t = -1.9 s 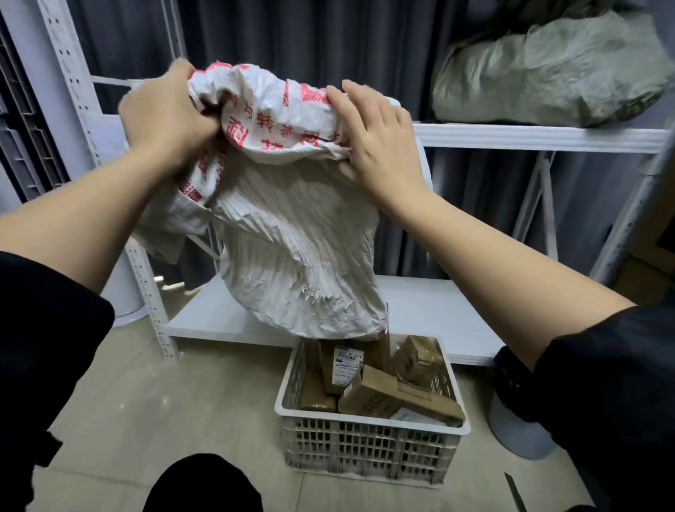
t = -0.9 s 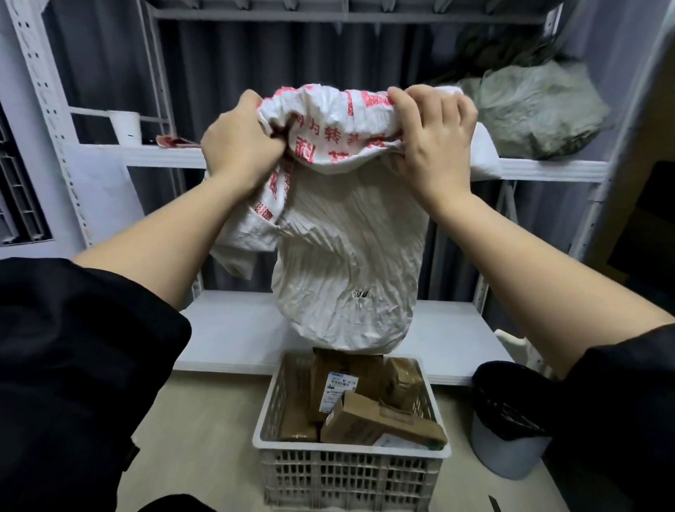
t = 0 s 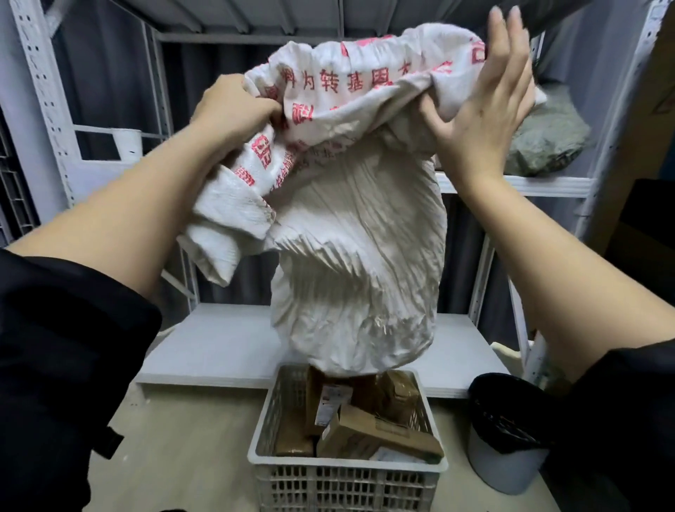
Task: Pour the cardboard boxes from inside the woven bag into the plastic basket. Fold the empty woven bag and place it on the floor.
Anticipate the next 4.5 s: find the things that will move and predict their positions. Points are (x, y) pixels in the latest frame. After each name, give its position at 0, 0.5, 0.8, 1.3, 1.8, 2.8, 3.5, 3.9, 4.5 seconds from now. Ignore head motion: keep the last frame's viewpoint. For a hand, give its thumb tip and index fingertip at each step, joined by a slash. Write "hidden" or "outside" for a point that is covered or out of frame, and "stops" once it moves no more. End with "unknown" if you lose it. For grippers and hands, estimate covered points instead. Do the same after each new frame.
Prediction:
white woven bag with red print: (343, 201) (375, 276) (294, 325) (182, 407) (228, 396) (211, 411) (223, 408) (223, 403) (204, 357)
large cardboard box with white and blue label: (340, 396) (340, 396) (340, 396) (340, 396) (330, 358) (305, 359) (334, 360) (335, 362) (275, 350)
left hand: (282, 115)/(272, 122) (276, 152)/(274, 157) (205, 208)/(198, 216) (189, 281)/(174, 282) (229, 296)/(216, 300) (216, 311)/(203, 312) (234, 315)/(223, 317) (228, 312)/(219, 312) (193, 242)/(183, 243)
right hand: (428, 81)/(503, 20) (438, 96)/(500, 37) (374, 193)/(400, 158) (348, 323)/(361, 296) (357, 371)/(366, 346) (305, 377)/(310, 340) (376, 346)/(383, 354) (372, 385)/(381, 382) (273, 282)/(280, 292)

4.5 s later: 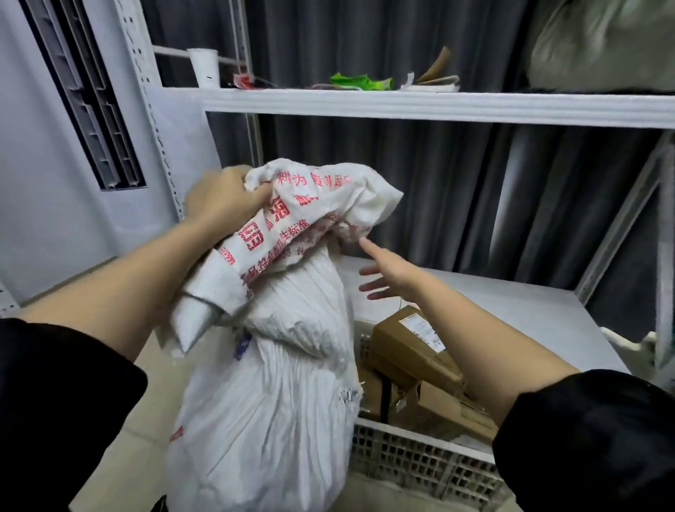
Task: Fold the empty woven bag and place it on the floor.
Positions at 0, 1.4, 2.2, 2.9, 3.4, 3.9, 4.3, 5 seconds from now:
white woven bag with red print: (280, 317) (311, 298) (307, 272) (287, 268) (267, 319) (328, 332) (405, 299) (357, 309)
left hand: (271, 181)/(260, 182) (228, 284)/(229, 289) (288, 210)/(290, 210) (285, 323)/(252, 253) (203, 219)/(207, 210) (291, 238)/(298, 256) (238, 254)/(247, 284) (175, 192)/(184, 194)
right hand: (359, 237)/(364, 248) (429, 191)/(412, 213) (294, 258)/(285, 305) (335, 224)/(342, 208) (294, 176)/(278, 219) (367, 183)/(367, 188) (471, 179)/(455, 186) (475, 176)/(482, 193)

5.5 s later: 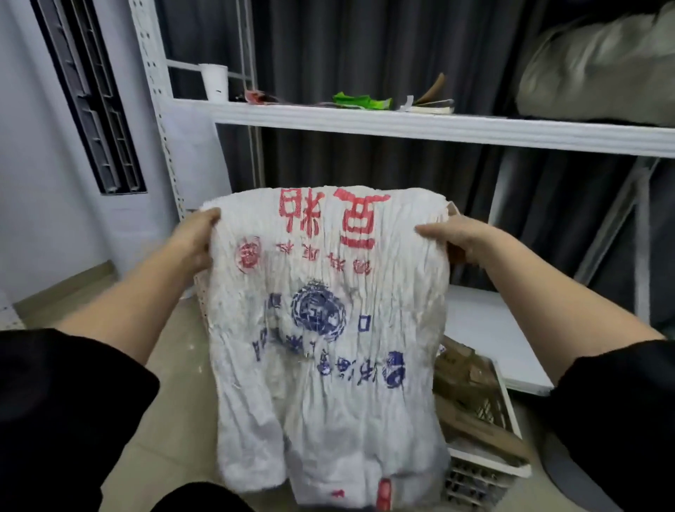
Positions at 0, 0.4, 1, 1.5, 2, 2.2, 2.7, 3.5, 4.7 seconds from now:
white woven bag with red print: (327, 327) (293, 312) (241, 279) (238, 280) (251, 284) (265, 304) (271, 266) (279, 300) (275, 256)
left hand: (223, 213)/(235, 216) (183, 176)/(196, 174) (150, 161)/(115, 139) (94, 181)/(74, 173) (126, 166)/(90, 149) (165, 218)/(129, 178) (191, 185)/(182, 145) (278, 202)/(223, 177) (222, 170)/(213, 168)
right hand: (412, 226)/(425, 226) (380, 181)/(368, 166) (369, 168)/(368, 174) (371, 174)/(371, 181) (350, 189)/(380, 165) (359, 203)/(382, 173) (345, 184)/(354, 147) (273, 230)/(274, 207) (314, 388)/(308, 374)

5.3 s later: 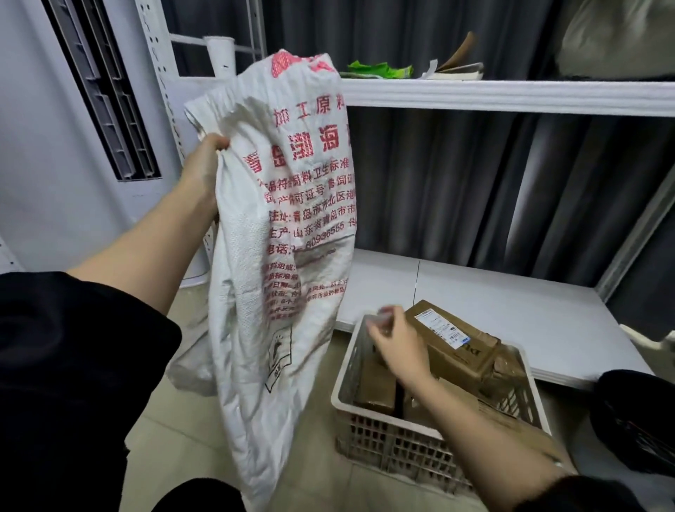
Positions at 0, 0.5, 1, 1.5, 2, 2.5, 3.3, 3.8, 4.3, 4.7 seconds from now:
white woven bag with red print: (280, 253) (291, 272) (315, 282) (362, 287) (396, 279) (378, 298) (367, 333) (326, 315) (334, 314) (322, 336)
left hand: (235, 145)/(237, 151) (246, 131)/(249, 143) (263, 128)/(282, 150) (317, 249)/(308, 214) (347, 276)/(358, 265) (350, 247)/(351, 242) (340, 271)/(338, 255) (290, 252)/(299, 247) (348, 222)/(358, 209) (355, 213)/(352, 217)
right hand: (361, 321)/(375, 310) (353, 233)/(346, 221) (357, 223)/(353, 218) (426, 199)/(414, 200) unknown

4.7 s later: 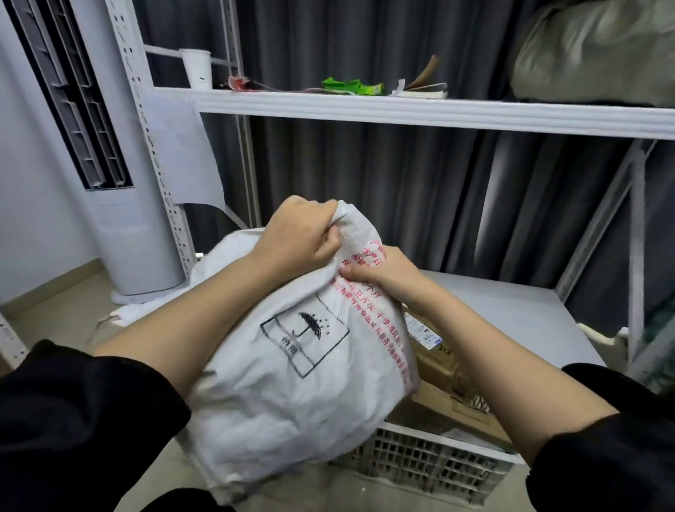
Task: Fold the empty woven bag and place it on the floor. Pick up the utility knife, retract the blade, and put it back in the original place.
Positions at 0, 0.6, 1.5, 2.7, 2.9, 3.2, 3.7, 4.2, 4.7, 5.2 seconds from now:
white woven bag with red print: (301, 338) (353, 283) (306, 290) (257, 387) (257, 397) (255, 398) (258, 404) (253, 396) (247, 389) (247, 389)
left hand: (330, 220)/(327, 224) (321, 246)/(300, 210) (267, 277)/(271, 279) (258, 404)/(260, 411) (251, 423)/(249, 435) (247, 414)/(246, 392) (249, 440)/(241, 406) (236, 409)/(244, 395) (276, 364)/(279, 357) (374, 342)/(374, 337)
right hand: (340, 272)/(345, 265) (425, 231)/(415, 237) (383, 217)/(369, 229) (270, 392)/(271, 376) (267, 408)/(270, 394) (263, 417)/(257, 409) (264, 443)/(276, 427) (274, 414)/(275, 410) (285, 367)/(283, 372) (387, 337)/(384, 342)

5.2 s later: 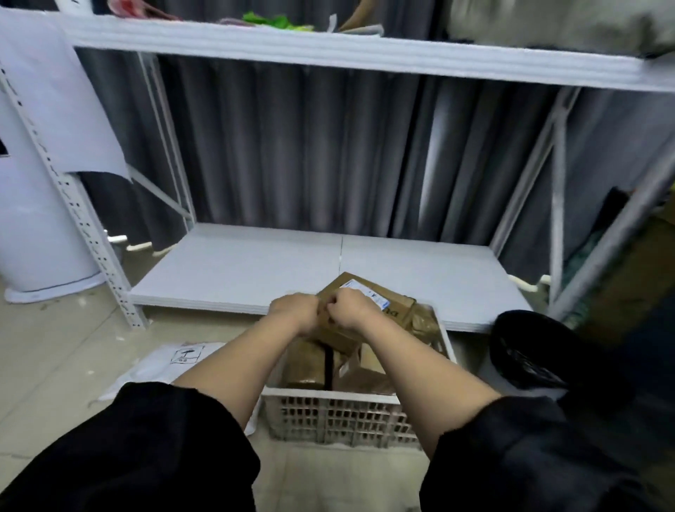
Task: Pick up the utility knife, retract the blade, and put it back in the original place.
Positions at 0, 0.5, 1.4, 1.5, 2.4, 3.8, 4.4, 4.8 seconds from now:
metal utility knife: hidden (555, 491) (511, 471) (510, 475) (529, 360) (447, 279) (440, 285) (455, 279)
left hand: (316, 312)/(316, 307) (465, 367)/(456, 354) (482, 468)/(479, 455) (479, 470)/(475, 458) (522, 400)/(525, 403) (421, 301)/(433, 319) (420, 295)/(439, 304) (437, 307)/(450, 313)
right hand: (330, 305)/(328, 310) (492, 339)/(489, 349) (516, 476)/(520, 476) (515, 481)/(524, 480) (506, 381)/(513, 377) (432, 282)/(422, 278) (418, 299)/(415, 281) (433, 288)/(433, 274)

